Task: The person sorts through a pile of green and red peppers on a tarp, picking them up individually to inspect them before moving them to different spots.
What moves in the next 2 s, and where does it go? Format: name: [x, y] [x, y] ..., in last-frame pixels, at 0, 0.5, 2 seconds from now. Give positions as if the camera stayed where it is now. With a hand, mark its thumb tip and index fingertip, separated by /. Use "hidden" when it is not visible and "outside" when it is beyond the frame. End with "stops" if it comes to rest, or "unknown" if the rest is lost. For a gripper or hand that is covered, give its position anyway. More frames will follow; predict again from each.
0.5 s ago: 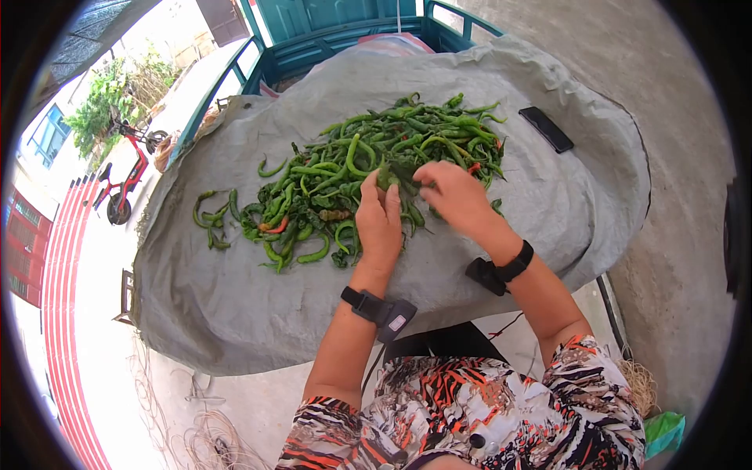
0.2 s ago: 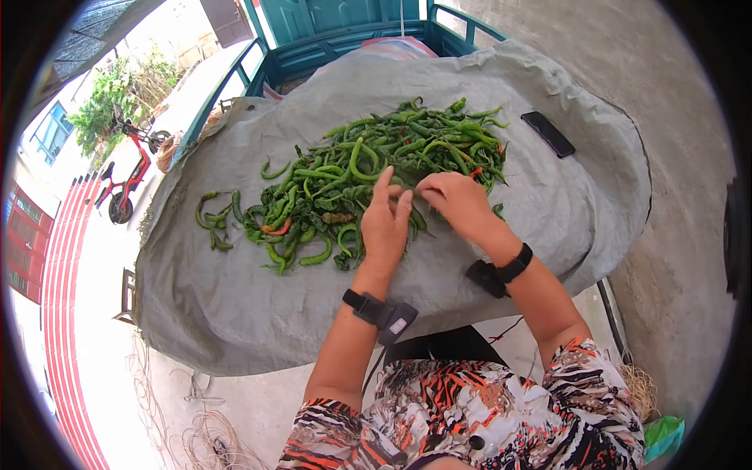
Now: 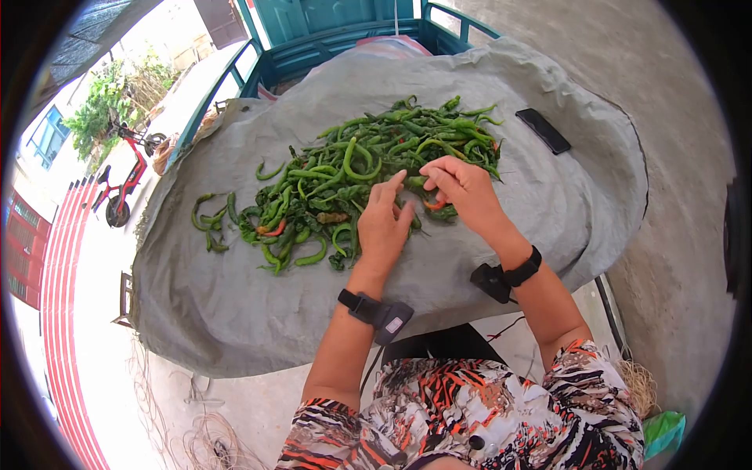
left hand: [413, 203]/[402, 175] [405, 196]/[393, 180] [403, 209]/[398, 216]
right hand: [433, 169]/[424, 174] [425, 235]/[427, 217] [373, 188]/[360, 167]

